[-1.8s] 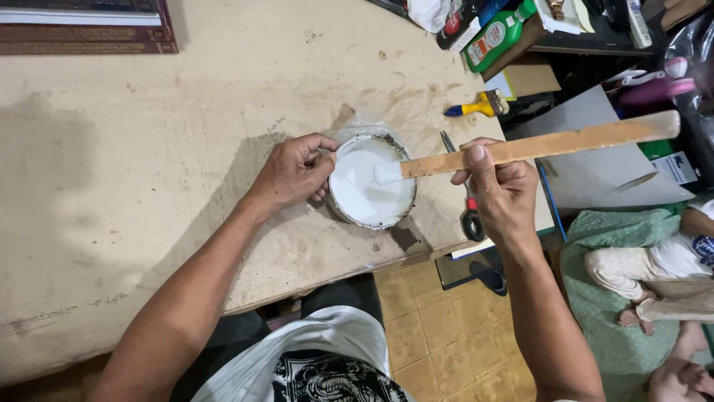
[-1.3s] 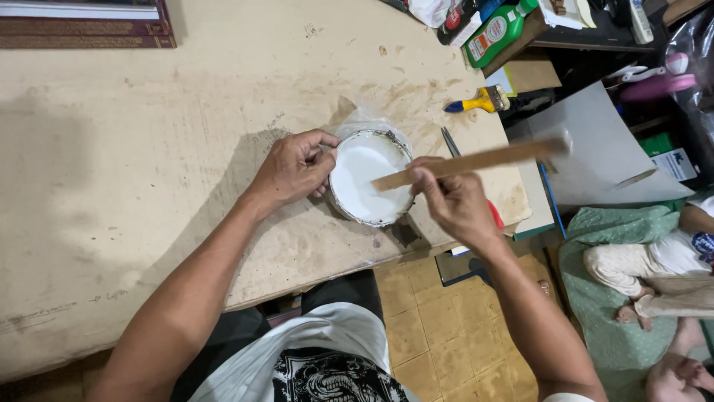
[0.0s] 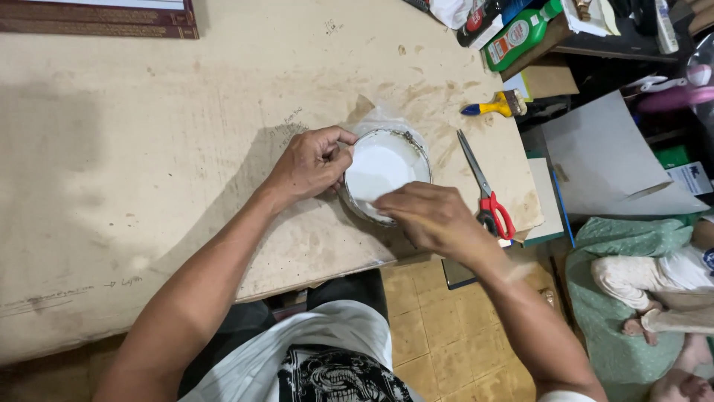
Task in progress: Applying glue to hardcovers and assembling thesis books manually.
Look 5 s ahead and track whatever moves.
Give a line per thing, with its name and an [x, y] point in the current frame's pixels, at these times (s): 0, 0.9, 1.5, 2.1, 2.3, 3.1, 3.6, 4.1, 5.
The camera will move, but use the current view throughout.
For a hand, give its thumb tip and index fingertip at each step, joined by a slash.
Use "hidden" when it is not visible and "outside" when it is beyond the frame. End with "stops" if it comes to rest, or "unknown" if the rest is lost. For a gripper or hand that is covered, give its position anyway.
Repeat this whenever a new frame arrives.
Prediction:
flat wooden stirring stick: [452, 237] [488, 122] [503, 126] [504, 121] [469, 137] [492, 124] [477, 118] [469, 128] [485, 146]
right hand: [389, 209]/[374, 211] [424, 145]/[415, 162] [436, 148]/[430, 167] [437, 143]/[432, 163] [426, 173]/[430, 191] [428, 137]/[423, 159] [430, 156]/[432, 173] [416, 149]/[419, 169] [424, 178]/[420, 197]

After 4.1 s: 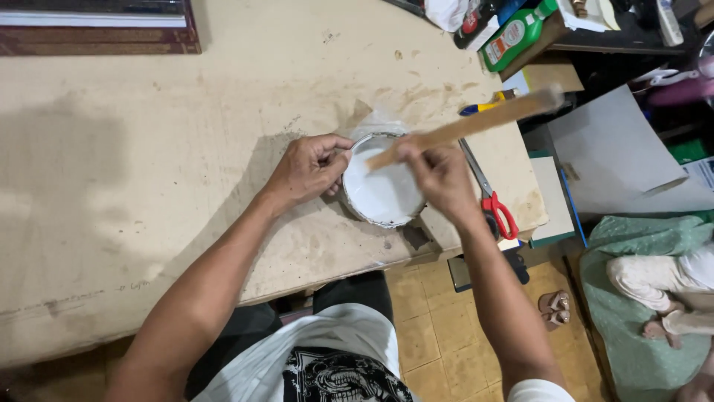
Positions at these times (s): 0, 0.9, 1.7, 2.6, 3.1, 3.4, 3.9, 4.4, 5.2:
flat wooden stirring stick: [463, 128] [480, 145] [497, 124] [482, 121] [490, 117] [452, 135] [454, 183] [489, 128] [398, 140]
left hand: [345, 158]/[357, 150] [348, 160]/[359, 151] [342, 157]/[356, 148] [344, 156]/[357, 143] [345, 155]/[357, 143] [343, 157]/[357, 145] [342, 158]/[357, 145] [344, 159]/[357, 146] [406, 172]/[388, 172]
right hand: [411, 150]/[416, 170] [421, 179]/[418, 198] [437, 146]/[431, 160] [436, 150]/[440, 172] [433, 135]/[429, 164] [392, 170]/[411, 201] [406, 165]/[396, 156] [424, 147]/[419, 170] [380, 189]/[383, 180]

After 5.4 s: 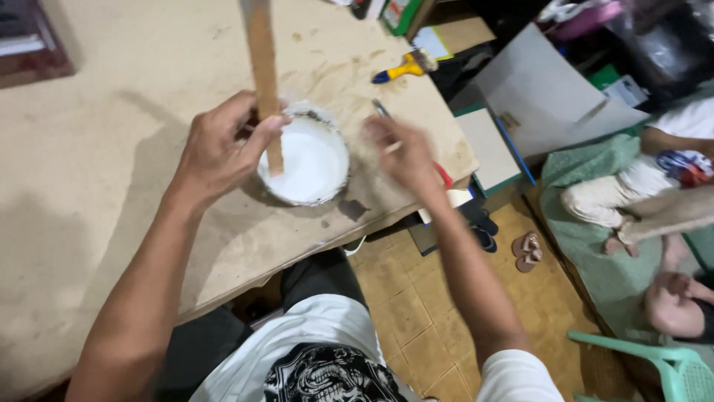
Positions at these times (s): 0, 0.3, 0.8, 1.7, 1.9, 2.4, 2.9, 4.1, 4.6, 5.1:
flat wooden stirring stick: [264, 84] [279, 81] [227, 65] [195, 76] [196, 80] [194, 84] [219, 78] [200, 55] [209, 58] [239, 55]
yellow and blue paintbrush: [405, 69] [405, 69] [449, 60] [344, 179] [346, 183] [351, 187] [380, 181] [337, 176] [377, 169] [360, 162]
left hand: [283, 119]/[276, 116] [288, 121]/[287, 117] [250, 105]/[254, 95] [216, 96]/[224, 85] [212, 96]/[218, 84] [213, 92]/[211, 83] [227, 89]/[238, 85] [149, 25]/[216, 78] [154, 23]/[232, 82] [205, 41]/[284, 69]
right hand: [373, 143]/[369, 119] [400, 81]/[403, 58] [435, 62]/[445, 52] [322, 183]/[336, 179] [323, 187]/[336, 183] [332, 195]/[340, 187] [370, 183]/[374, 178] [319, 174]/[326, 167] [367, 168]/[373, 163] [343, 156]/[353, 151]

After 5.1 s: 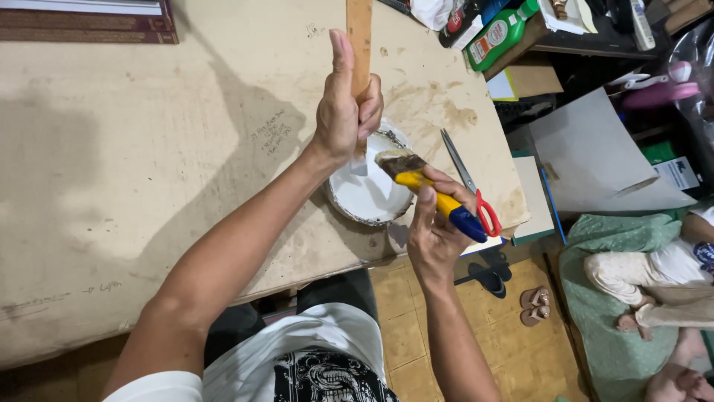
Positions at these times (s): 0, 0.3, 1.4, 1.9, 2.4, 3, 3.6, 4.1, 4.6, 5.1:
flat wooden stirring stick: [359, 69] [363, 71] [364, 76] [369, 72] [331, 67] [316, 58] [334, 55] [321, 58] [320, 62] [317, 66]
yellow and blue paintbrush: [427, 191] [410, 185] [437, 198] [428, 184] [415, 210] [412, 210] [407, 199] [398, 198] [396, 202] [392, 207]
left hand: [337, 52]/[392, 90] [341, 51]/[363, 120] [371, 43]/[379, 63] [379, 54]/[399, 65] [311, 15]/[339, 34] [295, 16]/[320, 27] [333, 27]/[353, 50] [313, 29]/[333, 47] [307, 30]/[331, 48] [301, 28]/[326, 44]
right hand: [427, 188]/[436, 184] [406, 188]/[418, 179] [437, 198]/[449, 193] [423, 183]/[439, 174] [411, 212]/[421, 205] [410, 217]/[413, 210] [406, 210]/[405, 200] [395, 207]/[397, 197] [391, 211]/[392, 202] [387, 218]/[389, 207]

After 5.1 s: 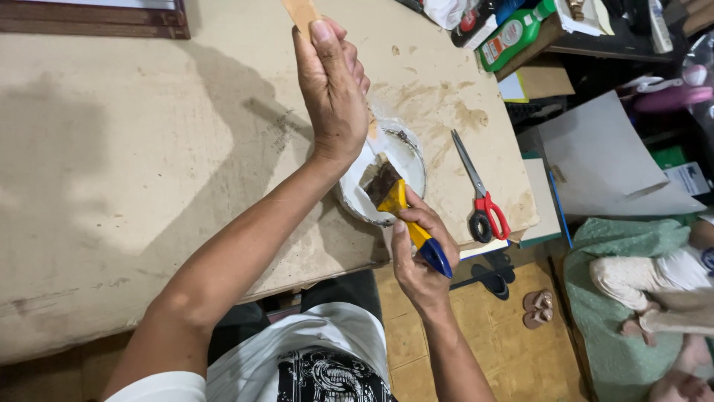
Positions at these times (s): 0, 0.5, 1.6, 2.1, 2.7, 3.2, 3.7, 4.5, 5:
flat wooden stirring stick: [332, 67] [336, 58] hidden hidden [517, 54] [540, 135] [530, 134] [504, 91] [488, 86]
yellow and blue paintbrush: [404, 212] [421, 204] [457, 202] [453, 195] [452, 199] [452, 202] [453, 202] [450, 201] [446, 201]
right hand: [398, 223]/[400, 212] [417, 213]/[418, 202] [453, 210]/[456, 206] [453, 206]/[453, 202] [457, 215]/[455, 208] [458, 216]/[456, 209] [460, 214]/[458, 206] [456, 215]/[453, 207] [451, 216]/[448, 209]

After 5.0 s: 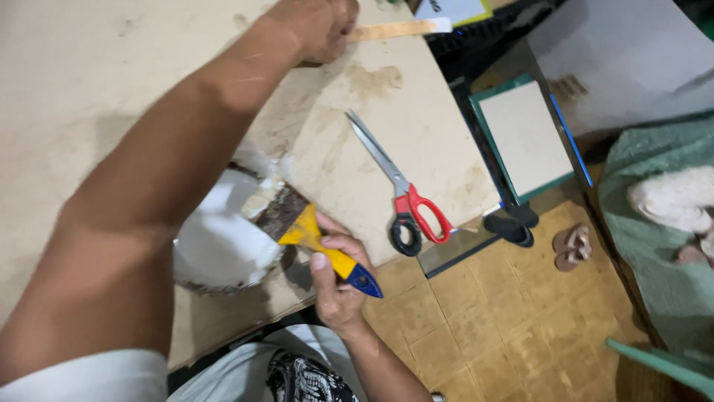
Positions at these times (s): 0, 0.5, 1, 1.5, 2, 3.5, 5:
yellow and blue paintbrush: [310, 236] [315, 220] [336, 155] [384, 16] [393, 61] [370, 95] [370, 95]
round tub of white glue: [228, 231] [228, 231] [241, 173] [304, 26] [305, 32] stops
scissors with red and black handles: [402, 186] [402, 186] [402, 186] [402, 186] [402, 186] [326, 226] outside
left hand: [337, 36]/[340, 38] [120, 143]/[141, 121] [168, 199]/[178, 150] [245, 40]/[243, 4] [249, 124]/[237, 86] [83, 375]/[76, 364] unknown
right hand: [320, 256]/[322, 242] [336, 234]/[339, 216] [357, 154]/[355, 142] [406, 9]/[399, 13] [414, 61]/[413, 67] [303, 251]/[285, 221] outside

